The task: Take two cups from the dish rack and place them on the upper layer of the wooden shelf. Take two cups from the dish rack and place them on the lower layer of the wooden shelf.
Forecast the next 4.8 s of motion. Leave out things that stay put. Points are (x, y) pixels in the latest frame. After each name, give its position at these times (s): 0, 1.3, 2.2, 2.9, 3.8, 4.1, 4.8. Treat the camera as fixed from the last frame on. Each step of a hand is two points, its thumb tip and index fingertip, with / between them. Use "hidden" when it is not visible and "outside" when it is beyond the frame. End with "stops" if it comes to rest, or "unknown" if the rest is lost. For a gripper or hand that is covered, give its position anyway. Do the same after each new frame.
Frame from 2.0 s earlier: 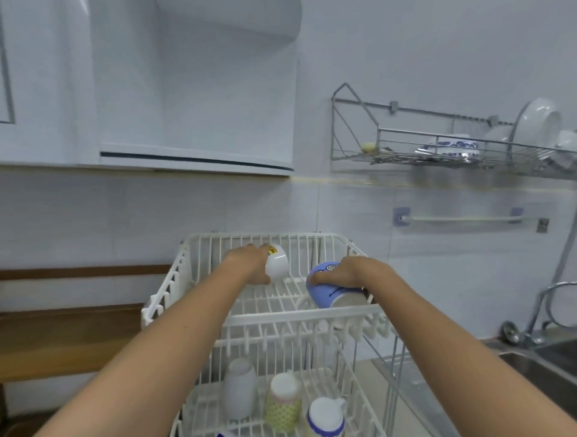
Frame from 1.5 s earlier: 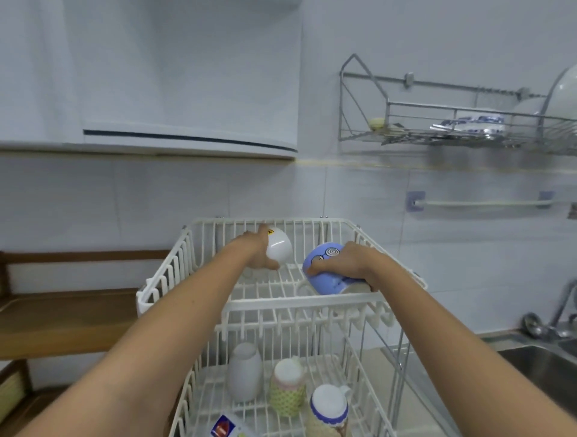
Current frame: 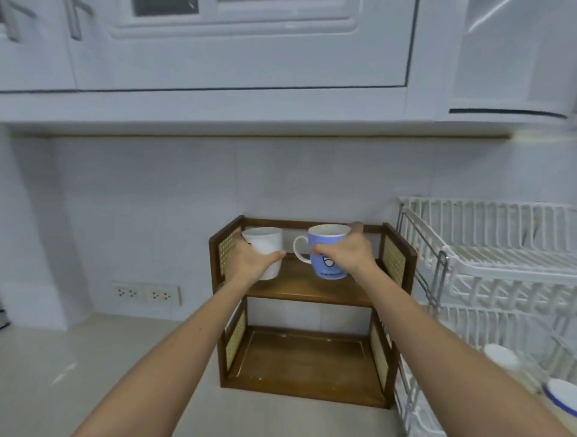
blue cartoon face mug: (329, 251) (315, 255) stops
small white mug with blue and red logo: (472, 397) (472, 397) (465, 392) (468, 388) (374, 428) (270, 382) (257, 347)
cream Eiffel Tower mug: (559, 402) (559, 402) (555, 411) (557, 417) (511, 429) (367, 400) (314, 351)
left hand: (286, 251)/(248, 238) (291, 287)/(265, 262) (492, 406)/(444, 381) (501, 414)/(446, 373) outside/(360, 386) (286, 385)/(255, 349) (267, 351)/(251, 326)
right hand: (312, 246)/(343, 232) (332, 283)/(355, 259) outside/(540, 400) outside/(545, 380) outside/(503, 380) (350, 418)/(370, 352) (295, 351)/(328, 336)

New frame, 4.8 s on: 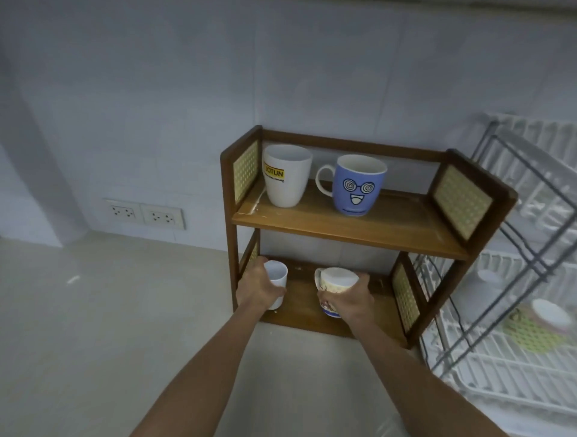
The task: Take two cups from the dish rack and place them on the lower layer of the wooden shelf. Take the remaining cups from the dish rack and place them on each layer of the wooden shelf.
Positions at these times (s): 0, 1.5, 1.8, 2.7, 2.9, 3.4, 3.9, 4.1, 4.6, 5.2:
cream Eiffel Tower mug: (336, 290) (325, 282) stops
green patterned anchor mug: (537, 326) (537, 326) (537, 326) (545, 314) (539, 323) outside outside (542, 360) (432, 206) (424, 200)
white handleless Jotun cup: (478, 295) (478, 295) (478, 295) (472, 300) (490, 312) outside (439, 357) (357, 318) (333, 287) (336, 285)
left hand: (286, 288)/(267, 260) (431, 388)/(457, 364) (509, 366)/(538, 351) (475, 291)/(491, 284) (475, 300)/(490, 290) outside/(574, 333) (501, 409)/(428, 330) (393, 355)/(350, 298) (360, 313)/(323, 272) (358, 307)/(322, 266)
right hand: (317, 290)/(354, 276) (513, 377)/(507, 362) outside/(567, 320) (551, 328)/(516, 302) (559, 332)/(533, 295) outside outside (479, 387)/(552, 317) (402, 202)/(462, 193) (397, 205)/(450, 190)

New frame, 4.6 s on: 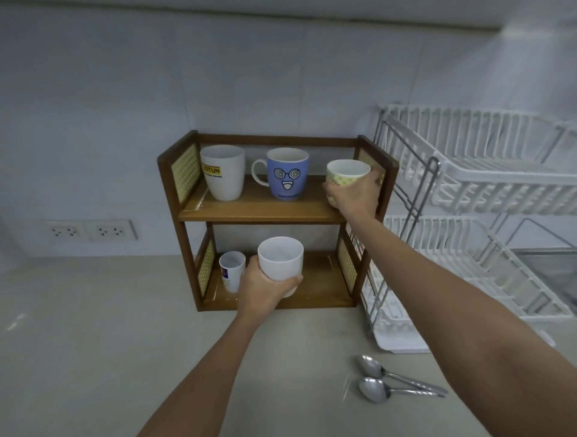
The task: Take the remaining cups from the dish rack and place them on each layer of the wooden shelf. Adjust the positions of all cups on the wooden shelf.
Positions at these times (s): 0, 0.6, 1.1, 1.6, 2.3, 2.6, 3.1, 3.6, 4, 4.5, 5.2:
white handleless Jotun cup: (280, 263) (284, 263) (306, 261) (324, 270) (324, 266) stops
left hand: (302, 277)/(269, 251) (302, 275)/(269, 248) (324, 272)/(297, 251) (338, 283)/(312, 261) (315, 277)/(305, 254) (262, 222)/(266, 233) (236, 172)/(240, 136) (243, 170)/(235, 141) (251, 159)/(235, 138) (297, 167)/(280, 144) (291, 158)/(279, 138)
right hand: (323, 182)/(368, 169) (322, 185)/(360, 168) (292, 371)/(310, 340) (285, 376)/(304, 340) (299, 355)/(301, 336) (311, 206)/(305, 199) (278, 168)/(280, 147) (274, 169)/(279, 143) (293, 155)/(299, 149) (324, 173)/(345, 157) (331, 179)/(324, 154)

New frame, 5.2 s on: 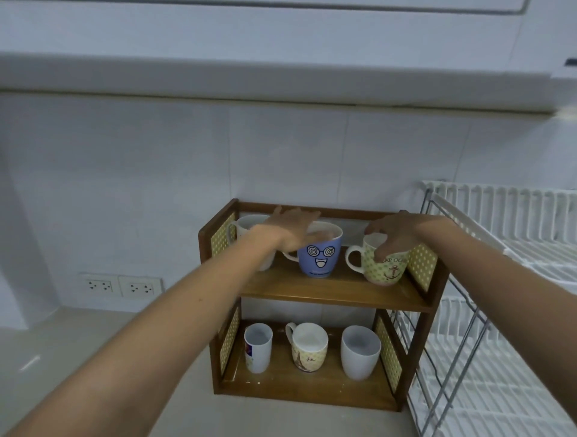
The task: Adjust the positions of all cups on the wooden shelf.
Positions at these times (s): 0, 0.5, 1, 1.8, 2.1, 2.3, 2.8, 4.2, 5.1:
left hand: (331, 236)/(318, 211) (278, 237)/(266, 213) (274, 237)/(264, 207) (252, 355)/(277, 315) (261, 351)/(277, 315) (262, 348)/(271, 320) (270, 342)/(259, 318) (317, 358)/(306, 323) (298, 350)/(301, 309)
right hand: (374, 259)/(365, 229) (304, 243)/(312, 215) (305, 250)/(310, 221) (296, 339)/(310, 322) (291, 349)/(313, 330) (294, 349)/(311, 326) (302, 357)/(298, 324) (346, 358)/(354, 329) (330, 358)/(326, 317)

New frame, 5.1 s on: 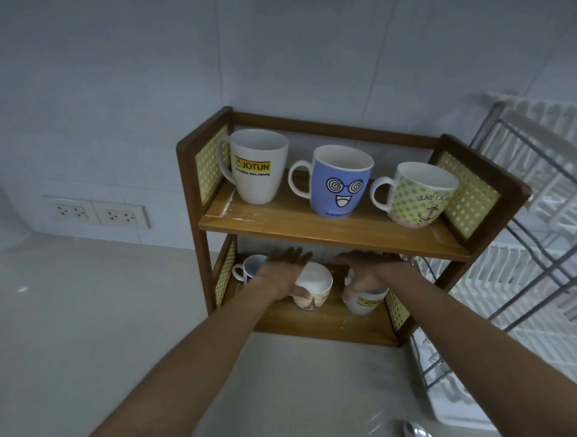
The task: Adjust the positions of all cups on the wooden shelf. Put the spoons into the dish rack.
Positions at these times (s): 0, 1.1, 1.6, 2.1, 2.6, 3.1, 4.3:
metal spoon: (415, 430) (415, 430) (415, 430) (424, 436) (412, 431) outside (463, 320)
metal spoon: hidden hidden outside outside outside outside (483, 339)
left hand: (300, 289)/(305, 246) (269, 290)/(273, 253) (302, 347)/(308, 314) outside outside outside (490, 341)/(485, 337)
right hand: (336, 299)/(332, 255) (310, 301)/(313, 258) (349, 344)/(340, 297) outside outside outside (504, 333)/(503, 333)

